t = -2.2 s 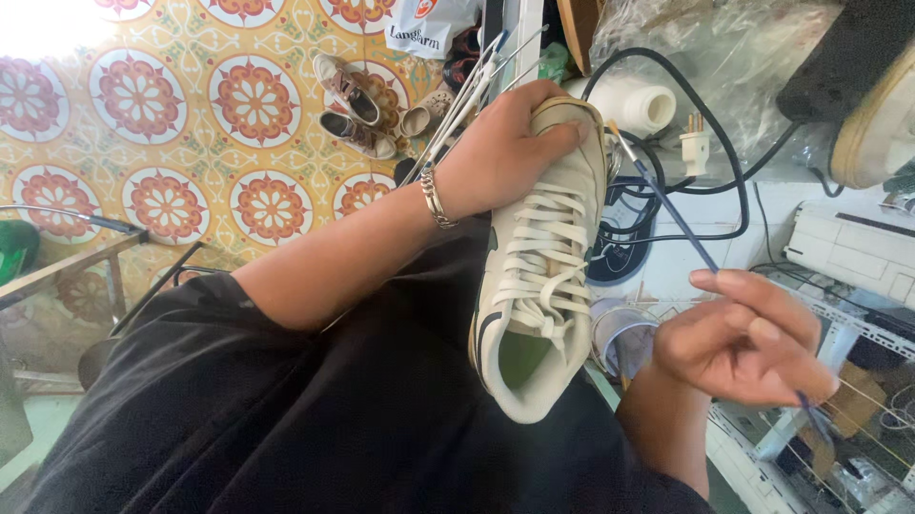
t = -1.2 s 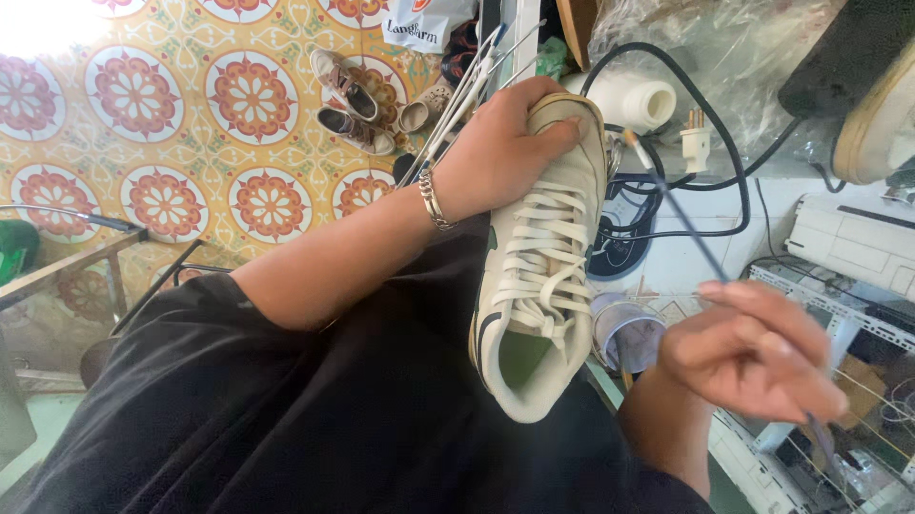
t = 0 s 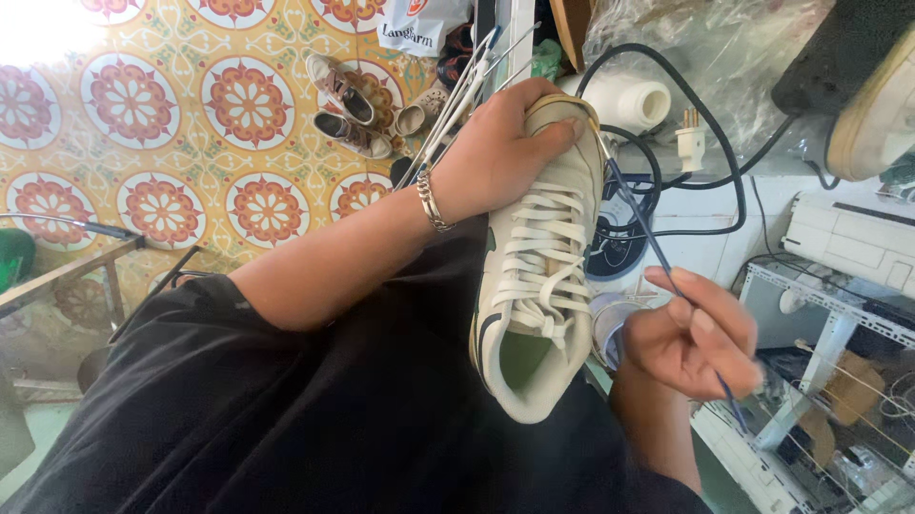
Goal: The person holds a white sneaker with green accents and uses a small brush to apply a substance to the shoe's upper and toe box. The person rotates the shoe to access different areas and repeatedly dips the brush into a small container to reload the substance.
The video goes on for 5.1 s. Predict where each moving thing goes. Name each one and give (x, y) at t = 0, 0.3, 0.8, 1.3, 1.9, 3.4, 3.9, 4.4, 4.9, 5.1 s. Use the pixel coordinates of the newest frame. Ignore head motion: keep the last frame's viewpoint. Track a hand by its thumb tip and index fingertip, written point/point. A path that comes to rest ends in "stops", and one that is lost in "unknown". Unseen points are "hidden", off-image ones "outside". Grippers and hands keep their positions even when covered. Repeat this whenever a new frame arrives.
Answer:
thin blue paintbrush: (668, 274) (691, 296) (696, 281) (743, 281) (732, 160) (702, 96) (681, 102) (681, 100) (719, 115) (779, 146)
left hand: (571, 126)/(565, 114) (570, 126)/(567, 113) (575, 121)/(563, 121) (577, 122)/(563, 123) (585, 174)/(554, 127) (548, 300)/(597, 264) (518, 289)/(577, 232) (543, 277)/(565, 234) (552, 273)/(565, 230) (543, 293)/(589, 255)
right hand: (689, 309)/(709, 331) (735, 338)/(732, 368) (727, 312)/(743, 335) (783, 303)/(780, 334) (742, 157)/(743, 151) (666, 86)/(678, 75) (653, 94)/(670, 82) (658, 94)/(672, 81) (753, 105)/(748, 105) (828, 157)/(837, 153)

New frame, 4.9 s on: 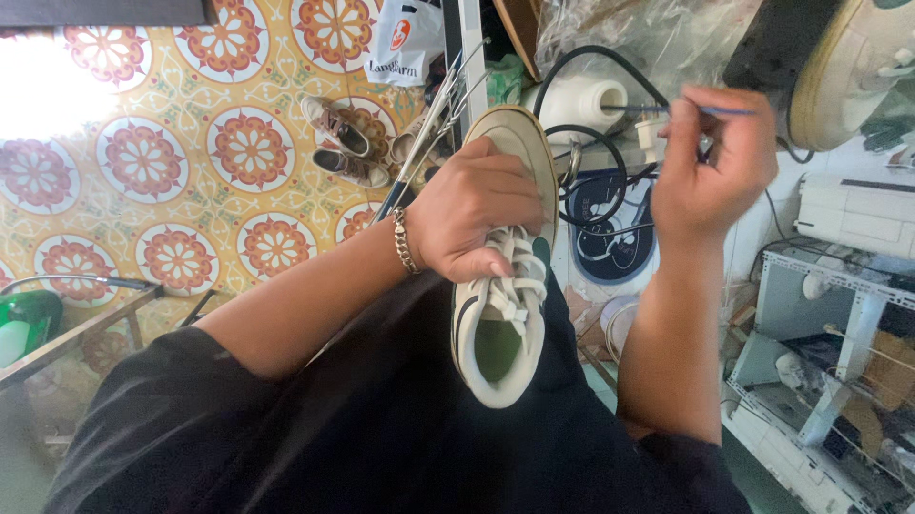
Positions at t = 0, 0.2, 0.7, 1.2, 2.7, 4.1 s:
white sneaker with green accents: (503, 257) (506, 258) (508, 256) (513, 258) (519, 246) (523, 247)
thin blue paintbrush: (665, 110) (719, 133) (777, 165) (762, 190) (636, 326) (606, 325)
left hand: (509, 274)/(530, 233) (496, 292)/(553, 255) (498, 278)/(548, 250) (501, 281)/(531, 254) (523, 280)/(515, 236) (530, 275)/(522, 238)
right hand: (694, 97)/(690, 98) (765, 137)/(773, 132) (823, 168)/(834, 176) (803, 199)/(812, 208) (638, 335)/(648, 359) (608, 323)/(609, 358)

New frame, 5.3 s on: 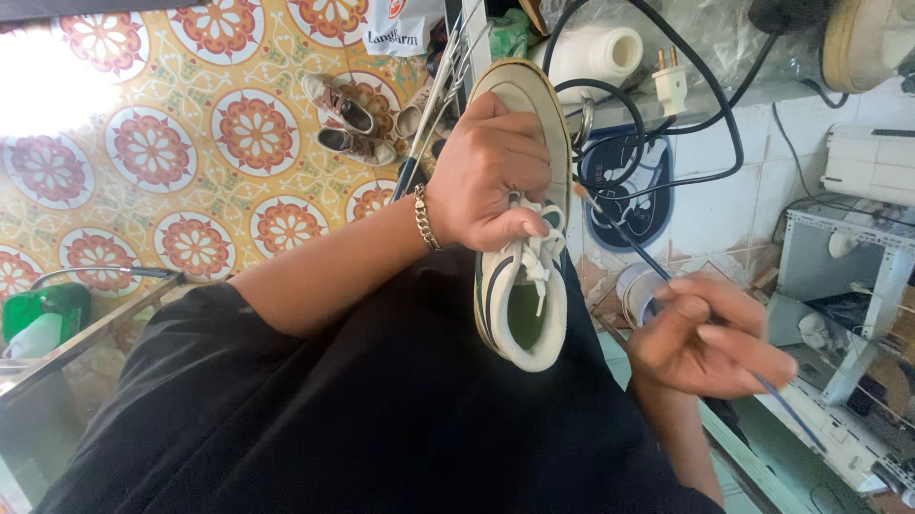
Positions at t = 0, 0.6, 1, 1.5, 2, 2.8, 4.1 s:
white sneaker with green accents: (522, 214) (525, 211) (525, 210) (525, 214) (509, 220) (504, 210) (510, 214)
thin blue paintbrush: (693, 306) (664, 313) (667, 327) (757, 282) (675, 56) (641, 53) (782, 112)
left hand: (541, 230)/(524, 203) (545, 229)/(521, 205) (546, 231)/(522, 204) (533, 230)/(524, 204) (457, 337)/(547, 243) (486, 305)/(496, 230) (458, 329)/(533, 235)
right hand: (703, 298)/(725, 338) (663, 317)/(689, 351) (668, 333)/(698, 366) (817, 310)/(822, 343) (664, 49)/(665, 48) (616, 42)/(617, 39) (842, 124)/(857, 129)

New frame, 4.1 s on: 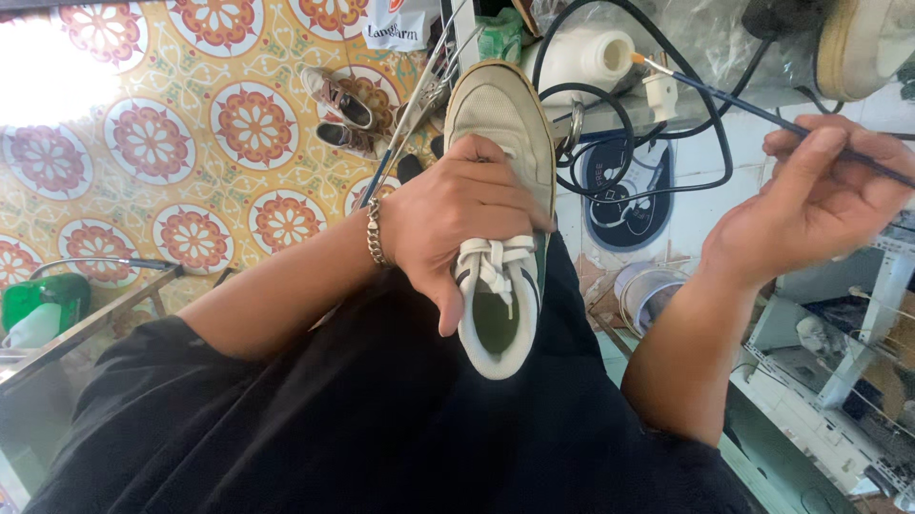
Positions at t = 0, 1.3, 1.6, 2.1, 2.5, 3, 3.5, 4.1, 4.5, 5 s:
thin blue paintbrush: (779, 121) (639, 63) (728, 75) (794, 121) (709, 91) (643, 46) (663, 51) (795, 106) (775, 129) (769, 152)
left hand: (442, 338)/(523, 241) (471, 320)/(495, 238) (473, 319)/(508, 238) (484, 315)/(512, 237) (488, 312)/(513, 237) (489, 307)/(508, 237) (490, 302)/(510, 236) (496, 303)/(512, 236) (499, 303)/(515, 237) (499, 304)/(525, 234)
right hand: (840, 136)/(855, 141) (614, 48)/(614, 20) (777, 81)/(744, 61) (866, 135)/(876, 144) (712, 78)/(742, 84) (632, 38)/(637, 23) (664, 33)/(667, 47) (892, 123)/(893, 122) (823, 131)/(829, 137) (830, 169)/(832, 177)

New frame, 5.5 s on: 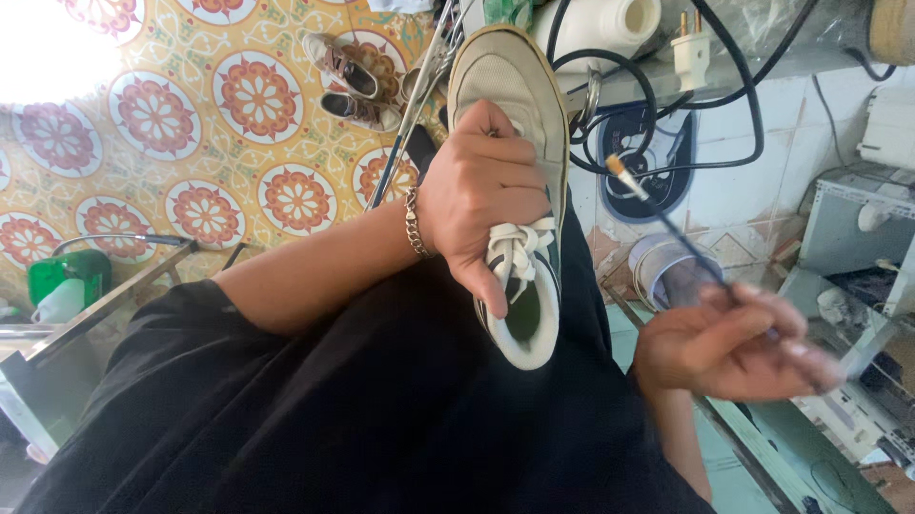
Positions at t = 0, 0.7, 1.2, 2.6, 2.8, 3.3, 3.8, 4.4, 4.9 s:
thin blue paintbrush: (715, 276) (634, 321) (656, 328) (628, 337) (626, 342) (628, 348) (740, 350) (628, 249) (610, 262)
left hand: (502, 317)/(501, 222) (508, 317)/(510, 219) (518, 310)/(508, 217) (516, 302)/(506, 216) (520, 305)/(508, 216) (525, 304)/(509, 216) (517, 304)/(510, 217) (506, 297)/(515, 215) (507, 298)/(532, 212)
right hand: (776, 308)/(796, 348) (647, 346)/(670, 383) (675, 361)/(693, 392) (635, 372)/(655, 405) (627, 378)/(651, 412) (637, 391)/(656, 415) (776, 379)/(765, 392) (611, 230)/(569, 215) (599, 224)/(575, 223)

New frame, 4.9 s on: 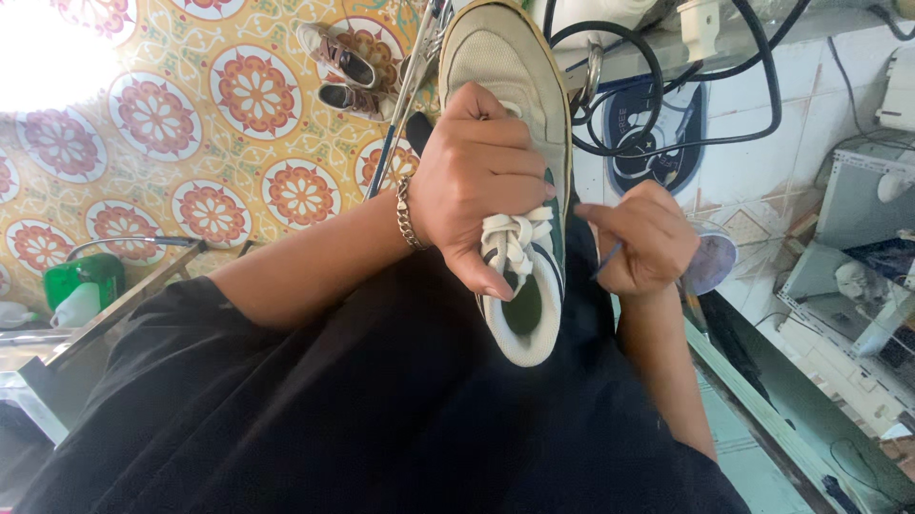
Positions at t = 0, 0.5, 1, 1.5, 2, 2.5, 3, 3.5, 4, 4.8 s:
white sneaker with green accents: (512, 186) (515, 184) (507, 198) (497, 194) (497, 192) (499, 194) (496, 197) (495, 201) (506, 193) (510, 194)
thin blue paintbrush: (618, 250) (715, 247) (833, 84) outside outside outside outside outside (829, 35) (841, 93)
left hand: (508, 295)/(533, 203) (494, 307)/(544, 201) (465, 354)/(552, 238) (475, 333)/(504, 228) (472, 326)/(503, 222) (483, 317)/(522, 225) (488, 308)/(532, 220) (451, 331)/(539, 182) (518, 160)/(536, 157) (521, 158)/(527, 159)
right hand: (605, 210)/(580, 211) (694, 239)/(670, 219) (910, 111)/outside outside outside outside outside outside (912, 32)/outside outside

